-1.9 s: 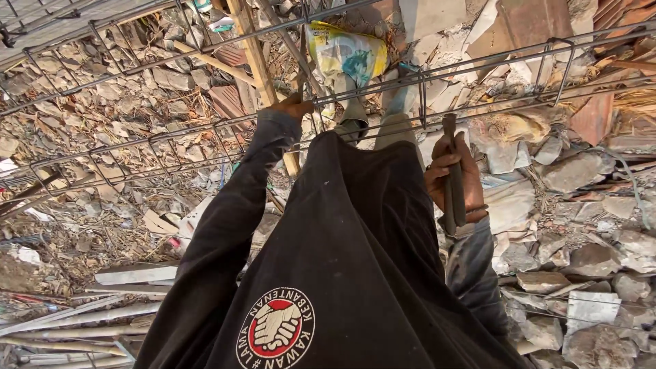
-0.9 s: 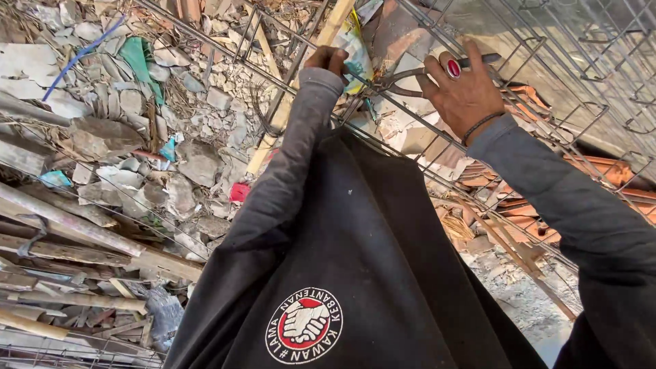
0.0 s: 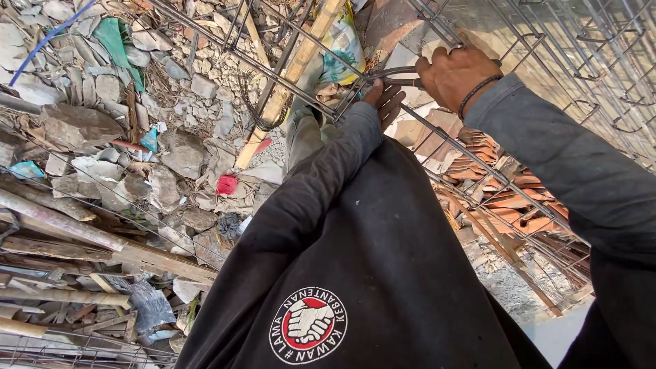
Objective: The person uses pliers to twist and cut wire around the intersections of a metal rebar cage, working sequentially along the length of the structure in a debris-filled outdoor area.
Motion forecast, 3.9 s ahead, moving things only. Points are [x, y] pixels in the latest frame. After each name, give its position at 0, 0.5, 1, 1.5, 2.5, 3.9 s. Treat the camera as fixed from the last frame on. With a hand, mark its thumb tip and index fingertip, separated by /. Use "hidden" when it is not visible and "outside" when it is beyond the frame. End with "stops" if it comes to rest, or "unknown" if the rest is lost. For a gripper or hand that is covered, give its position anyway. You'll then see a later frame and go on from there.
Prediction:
dark metal pliers: [408, 77] [416, 100] [418, 86] [434, 84] [428, 90] [470, 197]
left hand: [378, 80]/[390, 85] [400, 77]/[416, 73] [392, 74]/[414, 73] [407, 68]/[428, 66] [413, 73]/[441, 77] [462, 188]/[456, 181]
right hand: [433, 78]/[428, 63] [424, 118]/[433, 95] [428, 107]/[439, 84] [452, 93]/[445, 69] [448, 89]/[470, 89] [490, 197]/[490, 187]

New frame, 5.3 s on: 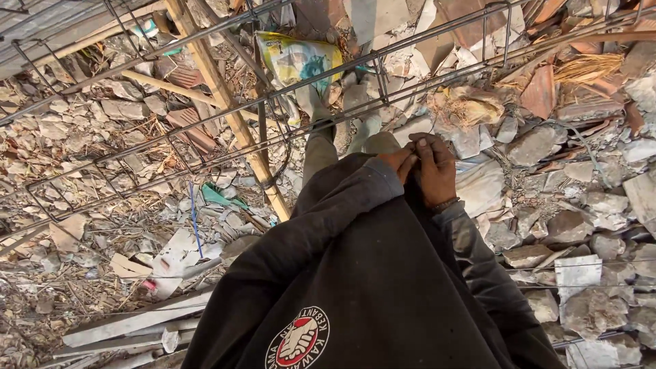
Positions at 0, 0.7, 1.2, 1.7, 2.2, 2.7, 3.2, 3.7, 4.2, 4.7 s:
left hand: [415, 156]/[410, 158] [345, 86]/[343, 80] [347, 79]/[347, 78] [365, 103]/[363, 98] [354, 92]/[355, 91] [348, 89]/[348, 88] [349, 96]/[349, 93] [348, 100]/[349, 93] [358, 90]/[354, 95] [351, 89]/[347, 96]
right hand: [424, 138]/[414, 135] [355, 100]/[347, 100] [362, 105]/[358, 106] [370, 109]/[368, 111] [367, 98]/[360, 107] [364, 100]/[357, 107] [364, 103]/[360, 109] [370, 95]/[372, 81] [372, 120]/[371, 111] [382, 98]/[376, 97]

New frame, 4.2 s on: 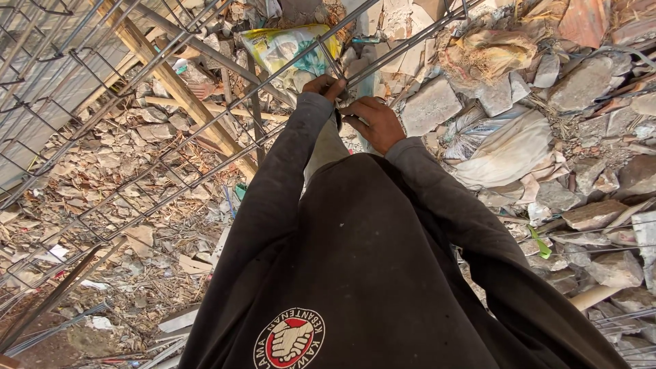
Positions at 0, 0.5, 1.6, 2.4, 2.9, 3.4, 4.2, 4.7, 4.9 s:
dark metal pliers: hidden hidden hidden hidden hidden hidden [396, 124] [371, 135] [365, 135]
left hand: [344, 82]/[342, 88] [337, 82]/[336, 89] [341, 77]/[345, 77] [340, 72]/[339, 78] [345, 122]/[354, 117] [349, 111]/[365, 99] [353, 98]/[360, 95] [353, 114]/[360, 114] [349, 113]/[355, 115]
right hand: [346, 120]/[343, 111] [364, 89]/[358, 89] [340, 80]/[337, 71] [342, 92]/[345, 95] outside outside [390, 145]/[388, 127] [362, 144]/[355, 132] [359, 145]/[349, 134]

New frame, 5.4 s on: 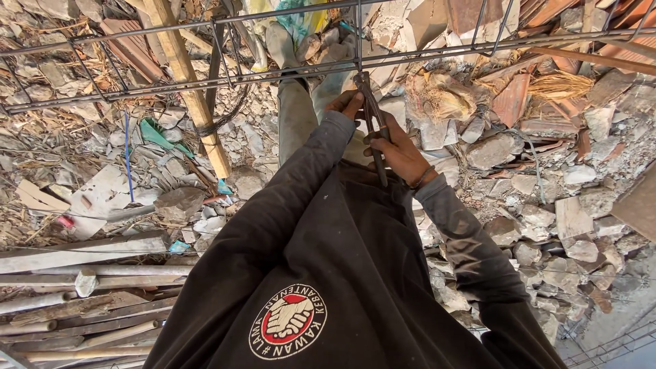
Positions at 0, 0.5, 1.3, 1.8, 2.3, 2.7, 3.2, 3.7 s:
dark metal pliers: [374, 125] [381, 131] [395, 112] [381, 119] [380, 131] [384, 132] [383, 124] [456, 154]
left hand: [360, 95]/[364, 94] [377, 93]/[380, 101] [392, 90]/[401, 93] [388, 90]/[391, 113] [392, 97]/[396, 112] [393, 103]/[393, 117] [389, 101]/[394, 113] [463, 174]/[484, 143]
right hand: [373, 141]/[374, 112] [378, 127]/[370, 132] [403, 128]/[420, 107] [400, 127]/[399, 126] [401, 132]/[388, 154] [400, 131]/[385, 153] [400, 141]/[391, 143] [450, 149]/[443, 130]

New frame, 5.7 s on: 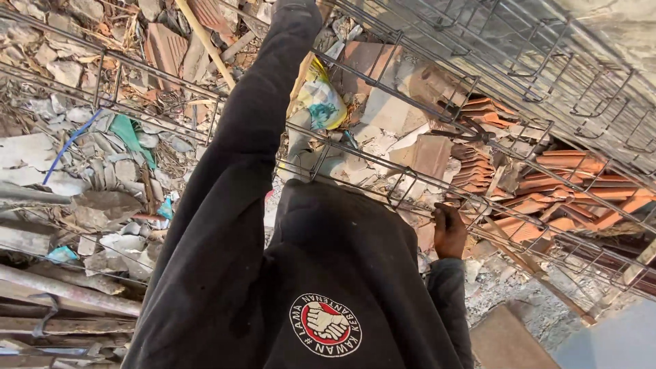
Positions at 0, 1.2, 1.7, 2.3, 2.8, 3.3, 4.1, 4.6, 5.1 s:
thin tie wire: hidden hidden hidden [402, 91] [345, 126] [361, 64] [443, 90] [504, 112] [392, 150]
left hand: [304, 6]/[300, 9] [296, 24]/outside [312, 19]/[317, 8] [375, 53]/[376, 47] outside/[207, 10] outside [436, 103]/[423, 86] [410, 105]/[416, 103] [84, 42]/[123, 85]
right hand: [438, 212]/[437, 206] [430, 241]/[429, 237] [453, 207]/[453, 203] [423, 133]/[474, 93] [445, 187]/[415, 197] [442, 172]/[442, 142] [453, 118]/[454, 108] [602, 139]/[586, 139] outside/[647, 206]

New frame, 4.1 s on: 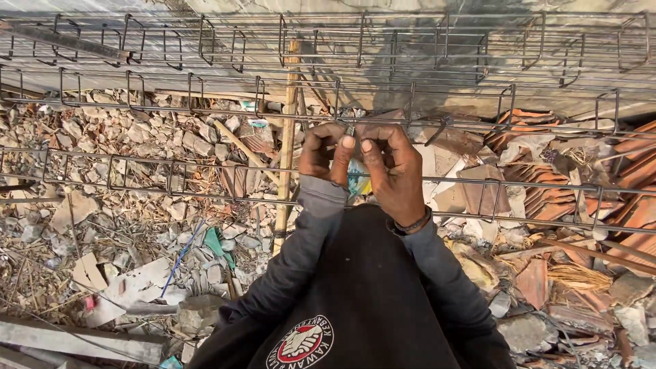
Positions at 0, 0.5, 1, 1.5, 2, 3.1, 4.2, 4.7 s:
thin tie wire: [352, 127] [419, 131] [369, 189] hidden hidden [380, 225] [416, 237] [363, 237]
left hand: [351, 136]/[340, 130] [353, 148]/[359, 146] [158, 162]/[177, 182] [75, 321]/[99, 310] [198, 228]/[210, 222] [250, 219]/[258, 220] [309, 194]/[323, 184] [303, 177]/[318, 165]
right hand: [365, 141]/[365, 136] [500, 124]/[491, 128] outside [626, 148]/[616, 158] [603, 168]/[593, 180] [501, 228]/[490, 217] [535, 296]/[515, 296] [411, 281]/[404, 275]

